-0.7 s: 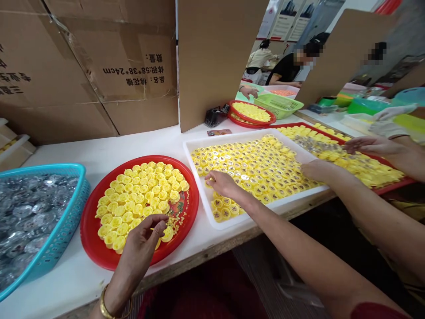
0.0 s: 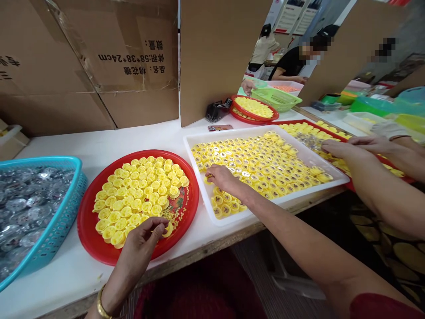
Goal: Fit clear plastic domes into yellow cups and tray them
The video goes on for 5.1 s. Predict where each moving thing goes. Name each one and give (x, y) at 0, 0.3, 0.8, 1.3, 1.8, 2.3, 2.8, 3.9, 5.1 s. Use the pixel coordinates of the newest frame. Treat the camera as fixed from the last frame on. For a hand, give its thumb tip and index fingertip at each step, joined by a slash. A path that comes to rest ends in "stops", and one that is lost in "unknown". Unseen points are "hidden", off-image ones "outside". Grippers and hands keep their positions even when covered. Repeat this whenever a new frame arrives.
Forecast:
yellow plastic cup: hidden hidden hidden (174, 201) (178, 202) (174, 206) (174, 206) (167, 217) (165, 201)
clear plastic dome: hidden hidden hidden hidden hidden (28, 215) (8, 224) (150, 230) (161, 209)
left hand: (166, 223)/(168, 223) (161, 218)/(164, 217) (158, 223)/(163, 221) (34, 215)/(46, 210) (56, 205)/(51, 209) (43, 217)/(43, 207) (24, 221)/(18, 211) (147, 230)/(148, 218) (162, 210)/(159, 193)
right hand: (209, 179)/(206, 178) (212, 177)/(209, 177) (175, 197)/(174, 187) (173, 201)/(176, 192) (184, 204)/(179, 198) (181, 207)/(176, 199) (171, 211)/(174, 202) (165, 214)/(164, 204) (175, 189)/(165, 192)

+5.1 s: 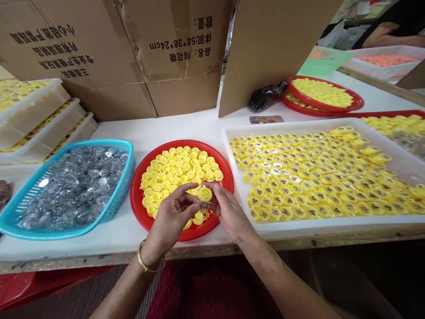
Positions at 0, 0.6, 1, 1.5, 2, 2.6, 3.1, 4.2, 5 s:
yellow plastic cup: (205, 194) (216, 191) (215, 191) (206, 192) (207, 192) (211, 189) (210, 190) (208, 191) (222, 197)
clear plastic dome: (201, 202) (214, 192) (214, 192) (206, 192) (206, 192) (211, 189) (209, 190) (208, 191) (222, 198)
left hand: (202, 203)/(200, 186) (214, 196)/(210, 190) (214, 201)/(213, 192) (206, 199)/(205, 189) (203, 200)/(207, 186) (205, 200)/(209, 186) (203, 199)/(203, 195) (204, 196)/(201, 195) (226, 202)/(217, 198)
right hand: (215, 185)/(204, 185) (219, 189)/(215, 184) (217, 189)/(215, 184) (215, 189)/(208, 182) (210, 190)/(207, 183) (208, 191)/(210, 183) (208, 195)/(210, 185) (206, 193)/(209, 185) (221, 193)/(218, 191)

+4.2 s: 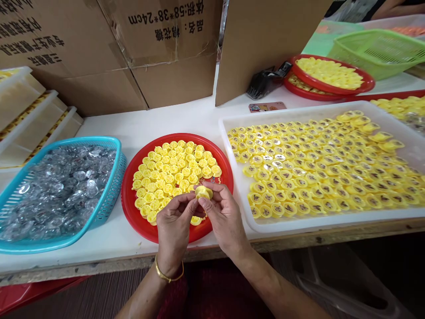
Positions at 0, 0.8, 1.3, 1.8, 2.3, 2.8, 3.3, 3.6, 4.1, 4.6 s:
yellow plastic cup: (203, 193) (219, 200) (250, 171) (244, 174) (248, 179) hidden hidden hidden hidden hidden
clear plastic dome: (203, 193) (219, 200) (250, 170) (249, 174) (248, 178) hidden hidden hidden hidden hidden
left hand: (198, 198)/(196, 196) (223, 205)/(214, 199) (222, 211)/(219, 204) (221, 219)/(220, 215) (218, 220)/(216, 216) (216, 221)/(214, 217) (209, 220)/(209, 216) (212, 221)/(212, 217) (206, 218)/(207, 215) (132, 195)/(136, 190)
right hand: (201, 196)/(204, 185) (218, 196)/(214, 192) (247, 169)/(242, 163) (242, 174)/(235, 170) (251, 171)/(243, 165) (242, 168)/(240, 164) (266, 161)/(259, 157) (256, 167)/(251, 163) (256, 164)/(253, 162) (217, 173)/(215, 166)

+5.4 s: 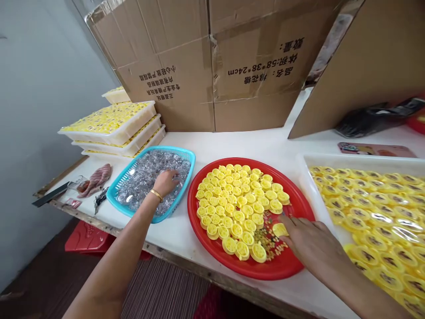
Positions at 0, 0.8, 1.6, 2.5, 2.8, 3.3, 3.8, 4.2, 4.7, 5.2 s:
yellow plastic cup: (280, 229) (278, 228) (287, 227) (293, 232) (301, 232) (298, 231) (298, 232) (298, 230) (302, 230) (302, 231)
clear plastic dome: hidden (164, 180) (165, 179) (280, 227) (287, 229) (280, 227) (273, 223) (277, 220) (279, 220) (281, 225)
left hand: (177, 181)/(179, 176) (167, 177)/(167, 177) (167, 180)/(166, 177) (282, 229)/(290, 222) (291, 233)/(293, 222) (280, 228)/(279, 219) (273, 216)/(268, 214) (283, 217)/(273, 212) (285, 219)/(278, 217) (278, 220)/(279, 221)
right hand: (287, 230)/(279, 223) (278, 231)/(276, 221) (283, 228)/(284, 218) (285, 232)/(285, 222) (292, 233)/(293, 223) (291, 233)/(288, 219) (290, 234)/(285, 219) (290, 232)/(284, 218) (296, 230)/(290, 216) (294, 230)/(291, 217)

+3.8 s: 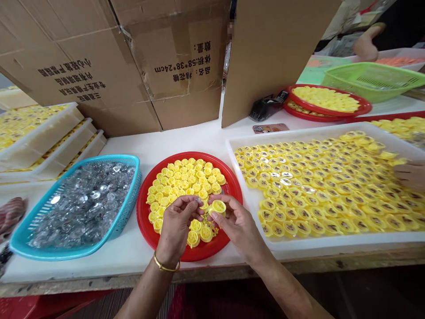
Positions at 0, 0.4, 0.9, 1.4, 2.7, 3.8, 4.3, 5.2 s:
clear plastic dome: (201, 206) (204, 203) (207, 202) (210, 206) (209, 207) (212, 207) stops
left hand: (200, 201)/(198, 200) (206, 199)/(202, 197) (209, 200)/(207, 199) (207, 202)/(209, 202) (211, 201)/(210, 215) (213, 208)/(207, 207) (214, 205)/(207, 204) (219, 206)/(209, 209)
right hand: (212, 211)/(211, 200) (214, 210)/(212, 198) (218, 205)/(217, 195) (217, 206)/(217, 195) (213, 208)/(209, 203) unknown

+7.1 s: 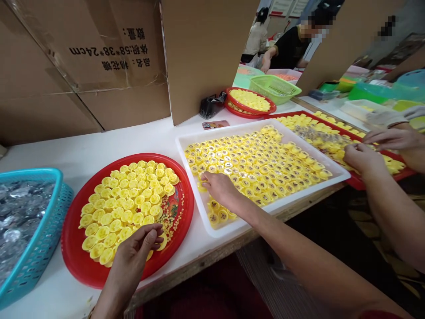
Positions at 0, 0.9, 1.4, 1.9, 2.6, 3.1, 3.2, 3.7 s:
yellow plastic cup: hidden (166, 191) (162, 190) (165, 201) (169, 209) (164, 209) (165, 209) (168, 207)
clear plastic dome: hidden hidden hidden hidden hidden (141, 221) (146, 220) (159, 215)
left hand: (158, 229)/(161, 227) (114, 230)/(122, 226) (37, 226)/(56, 217) (32, 226)/(33, 223) unknown
right hand: (203, 185)/(201, 182) (179, 186)/(179, 183) (162, 193)/(168, 189) (168, 202)/(169, 194) (172, 211)/(169, 201) (165, 213)/(167, 204) (165, 213)/(166, 204) (169, 211)/(166, 201)

